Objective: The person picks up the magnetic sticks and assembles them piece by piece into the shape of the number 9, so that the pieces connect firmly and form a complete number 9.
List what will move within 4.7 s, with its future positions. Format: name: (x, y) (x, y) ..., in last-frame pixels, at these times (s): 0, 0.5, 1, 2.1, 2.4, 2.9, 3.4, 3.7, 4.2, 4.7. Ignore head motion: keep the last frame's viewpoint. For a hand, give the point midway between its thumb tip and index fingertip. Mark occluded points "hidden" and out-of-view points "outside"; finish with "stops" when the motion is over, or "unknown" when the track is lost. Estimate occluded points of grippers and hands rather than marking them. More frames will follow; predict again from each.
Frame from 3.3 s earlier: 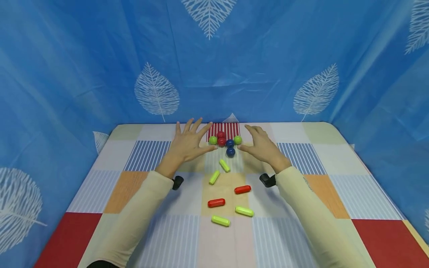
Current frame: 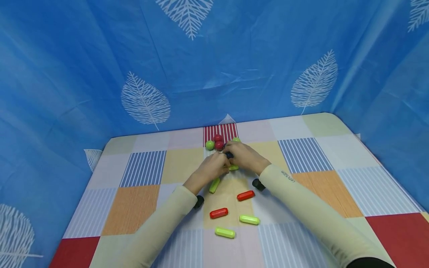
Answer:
blue magnetic ball: (229, 155) (241, 158) (246, 163) (241, 163) stops
lime green magnetic ball: (210, 145) (210, 145) (210, 145) (210, 145) (210, 145) (210, 145) (210, 145) (210, 145) (204, 151) (209, 164)
left hand: (232, 171) (231, 171) (230, 172) (229, 168) (230, 166) (220, 143) (213, 142) (214, 144) (207, 149) (212, 163)
right hand: (226, 158) (239, 159) (244, 165) (239, 166) stops

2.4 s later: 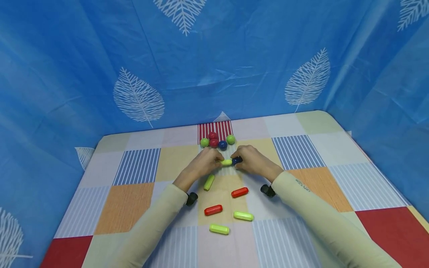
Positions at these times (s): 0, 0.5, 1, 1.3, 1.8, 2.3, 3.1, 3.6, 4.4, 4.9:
lime green magnetic ball: (204, 142) (204, 142) (205, 143) (205, 142) (199, 148) (203, 161) (212, 164) stops
left hand: (225, 164) (214, 140) (208, 139) (209, 141) (201, 147) (207, 161) (216, 164) (216, 162) (216, 162) (213, 180)

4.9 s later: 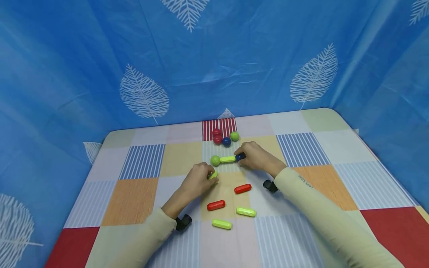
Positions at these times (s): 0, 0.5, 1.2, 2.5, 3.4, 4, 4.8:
left hand: (217, 177) (213, 180) (216, 170) (217, 156) (218, 155) (223, 129) (211, 132)

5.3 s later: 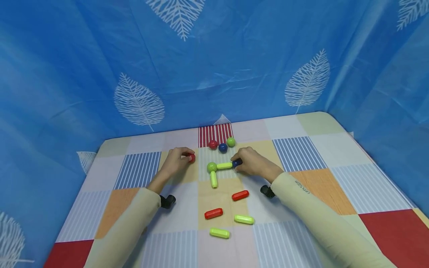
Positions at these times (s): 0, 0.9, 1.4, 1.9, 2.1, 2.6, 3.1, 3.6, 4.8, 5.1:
red magnetic ball: (191, 159) (201, 187) (211, 193) (214, 192) stops
left hand: (193, 155) (203, 186) (214, 192) (217, 193) (218, 193) (216, 191) (216, 191) (218, 191) (217, 180) (214, 161)
right hand: (234, 166) (234, 166) (234, 165) (234, 165) (233, 165) (211, 164) (210, 165) (210, 165) (234, 165) (233, 165)

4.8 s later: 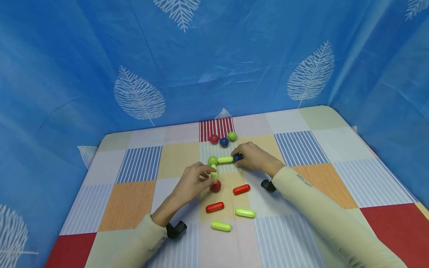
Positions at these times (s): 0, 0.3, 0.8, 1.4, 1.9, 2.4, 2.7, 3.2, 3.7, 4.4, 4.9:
red magnetic stick: (241, 189) (241, 189) (241, 189) (241, 189) (241, 189) (241, 188) (241, 189) (243, 182) (232, 182) stops
left hand: (218, 175) (215, 156) stops
right hand: (235, 160) (234, 160) (233, 159) (239, 155) (245, 179) (238, 190) (238, 190) (241, 183) (230, 183) stops

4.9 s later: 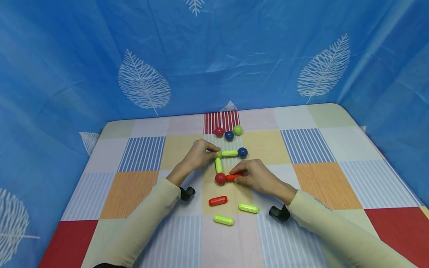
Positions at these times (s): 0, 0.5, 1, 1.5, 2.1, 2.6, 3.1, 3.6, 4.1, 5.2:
lime green magnetic stick: (248, 208) (248, 208) (248, 208) (248, 208) (250, 208) (261, 193) (259, 171) (252, 160) (250, 161) (245, 165)
right hand: (233, 179) (234, 179) (236, 177) (244, 194) (248, 210) (260, 195) (259, 172) (253, 161) (250, 162) (246, 164)

